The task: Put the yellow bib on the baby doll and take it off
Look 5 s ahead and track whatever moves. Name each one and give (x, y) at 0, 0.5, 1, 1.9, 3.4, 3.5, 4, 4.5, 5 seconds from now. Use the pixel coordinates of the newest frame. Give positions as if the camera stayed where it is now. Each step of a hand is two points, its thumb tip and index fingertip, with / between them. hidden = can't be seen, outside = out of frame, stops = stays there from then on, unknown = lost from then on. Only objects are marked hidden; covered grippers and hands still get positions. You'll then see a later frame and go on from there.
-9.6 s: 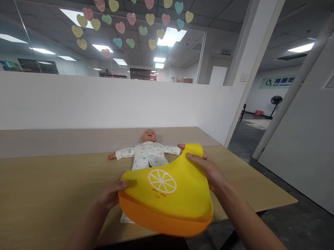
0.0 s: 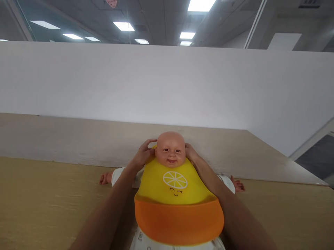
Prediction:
yellow bib with orange pocket: (176, 198) (176, 198) (173, 193) (169, 188) (172, 183) (171, 184) stops
baby doll in white pajamas: (175, 208) (176, 208) (172, 210) (170, 210) (167, 202) stops
left hand: (159, 152)/(158, 145) (157, 149)/(161, 149) (155, 151)/(158, 148) (155, 153)/(158, 152) (149, 171)/(151, 169) (146, 175)/(149, 172) (126, 181)/(131, 171) (117, 183)/(124, 171) outside/(124, 228)

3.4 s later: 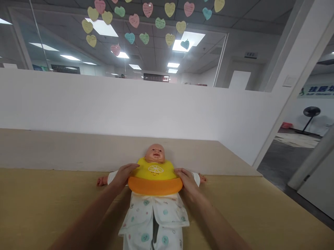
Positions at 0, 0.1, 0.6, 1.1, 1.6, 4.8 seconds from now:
left hand: (139, 167)/(140, 167) (137, 169)/(139, 169) (122, 174)/(126, 169) (113, 181)/(119, 173) (113, 241)/(121, 205) unknown
right hand: (175, 172)/(174, 172) (175, 173)/(174, 173) (187, 177)/(185, 174) (194, 182)/(191, 174) (190, 234)/(181, 199) (187, 228)/(180, 211)

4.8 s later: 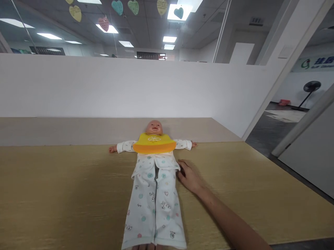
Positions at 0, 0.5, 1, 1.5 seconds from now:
right hand: (180, 174)/(175, 165) (186, 162)/(181, 157) (167, 129)/(167, 131) (165, 128)/(162, 128)

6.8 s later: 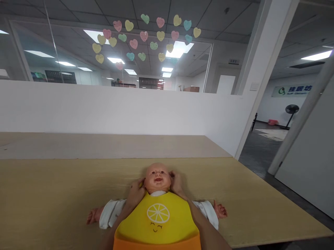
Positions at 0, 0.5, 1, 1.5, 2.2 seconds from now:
left hand: (142, 188)/(148, 181) (143, 189)/(149, 181) (143, 190)/(151, 182) (143, 187)/(149, 184) (145, 182)/(145, 175)

